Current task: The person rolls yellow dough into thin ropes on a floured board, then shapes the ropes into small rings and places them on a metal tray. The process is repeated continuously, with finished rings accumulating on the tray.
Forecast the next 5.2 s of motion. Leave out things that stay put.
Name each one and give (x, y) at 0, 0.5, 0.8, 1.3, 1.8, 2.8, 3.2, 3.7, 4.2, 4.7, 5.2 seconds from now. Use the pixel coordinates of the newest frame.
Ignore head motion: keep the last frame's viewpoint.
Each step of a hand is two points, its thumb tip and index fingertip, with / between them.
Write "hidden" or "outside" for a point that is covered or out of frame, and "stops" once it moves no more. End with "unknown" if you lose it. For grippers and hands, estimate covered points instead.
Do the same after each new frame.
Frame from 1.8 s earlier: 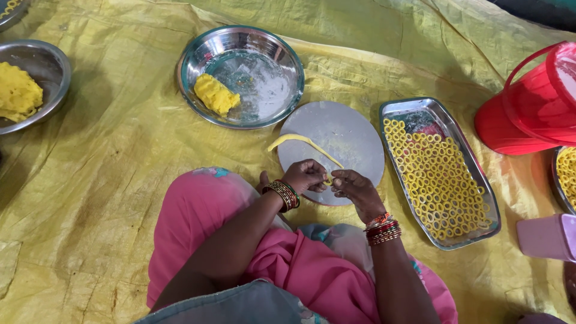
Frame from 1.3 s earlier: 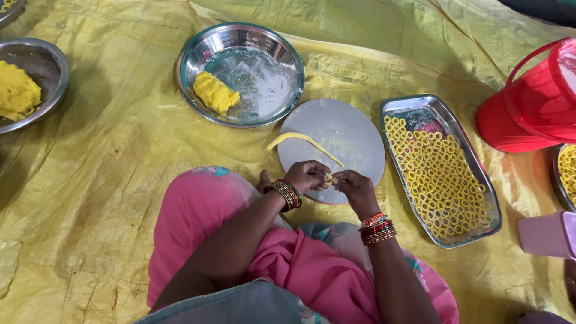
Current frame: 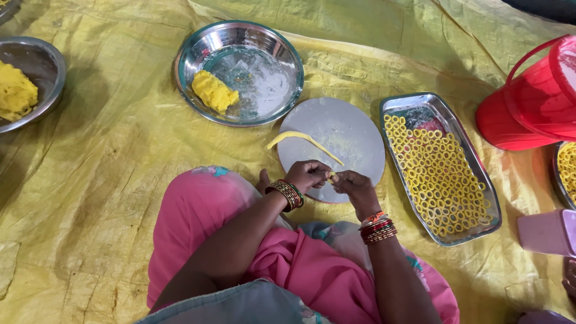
small yellow dough ring: (332, 178) (341, 178) stops
left hand: (330, 173)/(332, 172) (339, 171)/(339, 171) (341, 168)/(341, 168) (339, 166)/(339, 166) (341, 165)/(336, 176) (343, 170)/(339, 176) (343, 169)/(339, 176) (343, 172)/(340, 177) (341, 166)/(339, 174) (341, 173)/(340, 176) (341, 174)/(335, 179)
right hand: (336, 177)/(334, 178) (346, 172)/(341, 177) (348, 174)/(343, 176) (349, 171)/(344, 172) (351, 173)/(346, 173) (355, 172)/(348, 174) (355, 172)/(348, 174) (355, 172)/(349, 174) (353, 173)/(348, 174) (345, 176)/(346, 170) (341, 173)/(344, 169)

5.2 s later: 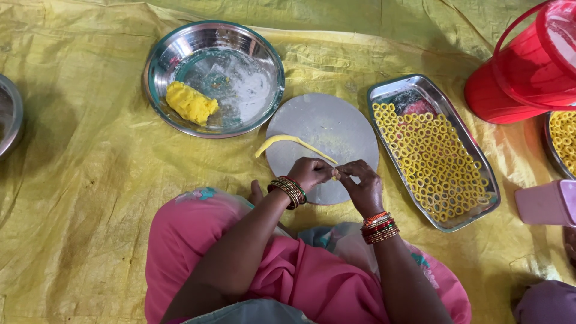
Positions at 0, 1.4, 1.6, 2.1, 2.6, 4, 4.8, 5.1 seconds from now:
left hand: (335, 172)/(329, 177) (334, 171)/(330, 174) (335, 169)/(331, 171) (335, 174)/(334, 167) (336, 174)/(336, 166) (337, 175)/(337, 172) (338, 170)/(337, 175) (337, 175)/(335, 178)
right hand: (335, 173)/(337, 168) (341, 174)/(339, 169) (341, 174)/(340, 170) (344, 171)/(339, 175) (344, 172)/(337, 175) (351, 169)/(341, 174) (346, 170)/(342, 177) (346, 170)/(341, 174)

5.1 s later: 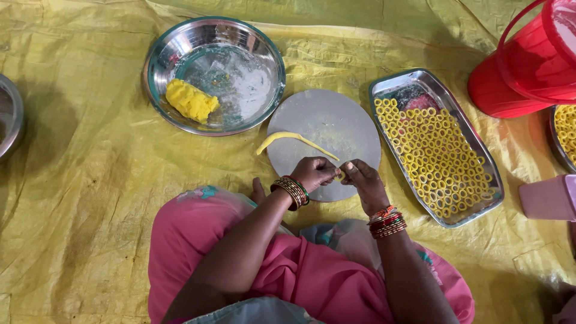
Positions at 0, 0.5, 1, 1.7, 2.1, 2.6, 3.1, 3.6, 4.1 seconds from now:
small yellow dough ring: (340, 175) (338, 172) (340, 174) (339, 175) (336, 176) (336, 163) (382, 138) (417, 119) (415, 121)
left hand: (337, 172)/(335, 175) (336, 164)/(333, 175) (336, 171)/(336, 177) (336, 169)/(334, 177) (333, 172)/(331, 177) (332, 163)/(324, 157) (335, 211)/(335, 182) (332, 220)/(330, 191) (332, 221)/(331, 192)
right hand: (346, 166)/(341, 170) (344, 174)/(342, 169) (343, 176)/(340, 170) (347, 173)/(343, 170) (343, 177)/(338, 173) (344, 161)/(339, 161) (408, 118)/(409, 116) (410, 118)/(409, 113) (416, 123)/(410, 112)

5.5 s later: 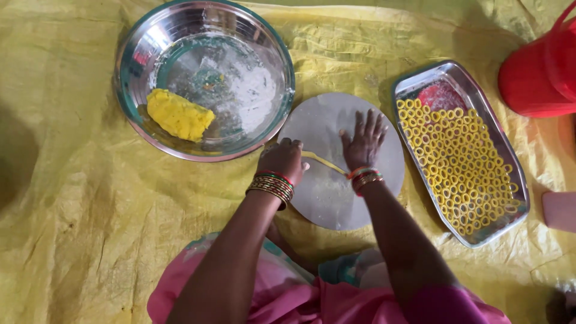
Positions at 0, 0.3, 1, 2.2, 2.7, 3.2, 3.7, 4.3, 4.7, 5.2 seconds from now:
long yellow dough rope: (308, 155) (304, 151) (304, 153) (304, 149) (305, 150) (304, 149) (303, 148) (304, 151) (302, 146) (302, 141)
short yellow dough strip: hidden hidden hidden hidden hidden hidden hidden (352, 170) (348, 164) (343, 156)
left hand: (306, 166)/(297, 149) (297, 161)/(290, 143) (282, 154)/(280, 152) (292, 155)/(292, 153) (302, 161)/(299, 164) (300, 169)/(299, 165) (299, 164)/(299, 165) (301, 162)/(301, 160) (305, 160)/(305, 157) (306, 165)/(306, 155)
right hand: (342, 131)/(359, 111) (324, 148)/(341, 124) (335, 138)/(352, 113) (329, 141)/(345, 118) (315, 161)/(331, 134) (319, 159)/(333, 134) (328, 152)/(343, 128) (364, 145)/(374, 134) (333, 145)/(349, 121) (340, 135)/(359, 111)

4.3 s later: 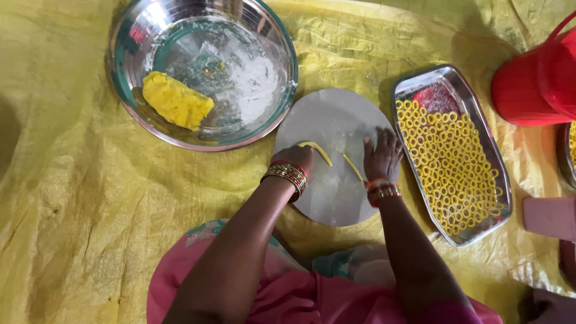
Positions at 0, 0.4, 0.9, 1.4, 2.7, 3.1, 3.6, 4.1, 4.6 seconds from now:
long yellow dough rope: (311, 145) (310, 138) (312, 131) (310, 131) (329, 145) stops
short yellow dough strip: (353, 167) (350, 161) (346, 152) hidden (361, 166) (372, 173) (377, 169) (367, 169) (366, 172)
left hand: (305, 156)/(304, 154) (308, 154)/(308, 151) (310, 159)/(310, 149) (312, 155)/(311, 148) (348, 181)/(352, 155) (360, 168)/(360, 160) (361, 176)/(359, 171) (360, 172)/(358, 174) (359, 173)/(354, 175)
right hand: (366, 142)/(377, 132) (336, 141)/(353, 118) (343, 131)/(364, 108) (333, 140)/(349, 114) (373, 170)/(366, 166) (389, 189)/(377, 182) (392, 176)/(379, 175) (374, 181)/(372, 171) (369, 190)/(372, 178)

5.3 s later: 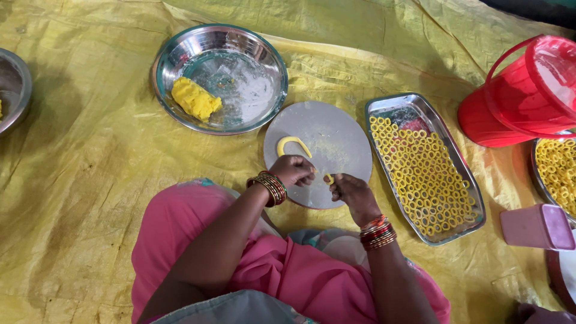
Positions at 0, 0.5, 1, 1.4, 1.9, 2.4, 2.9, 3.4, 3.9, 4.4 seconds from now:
left hand: (311, 169)/(312, 171) (313, 166)/(314, 171) (328, 185)/(329, 175) (327, 184)/(328, 177) (324, 175)/(323, 177) (325, 177)/(318, 186) (324, 183)/(320, 186) (325, 179)/(319, 188) (324, 187)/(320, 188) (321, 184)/(319, 186)
right hand: (337, 177)/(327, 181) (336, 180)/(333, 181) (337, 177)/(332, 187) (334, 182)/(328, 185) (326, 183)/(330, 175) (327, 183)/(327, 175) (325, 184)/(327, 174) (327, 186)/(329, 177) stops

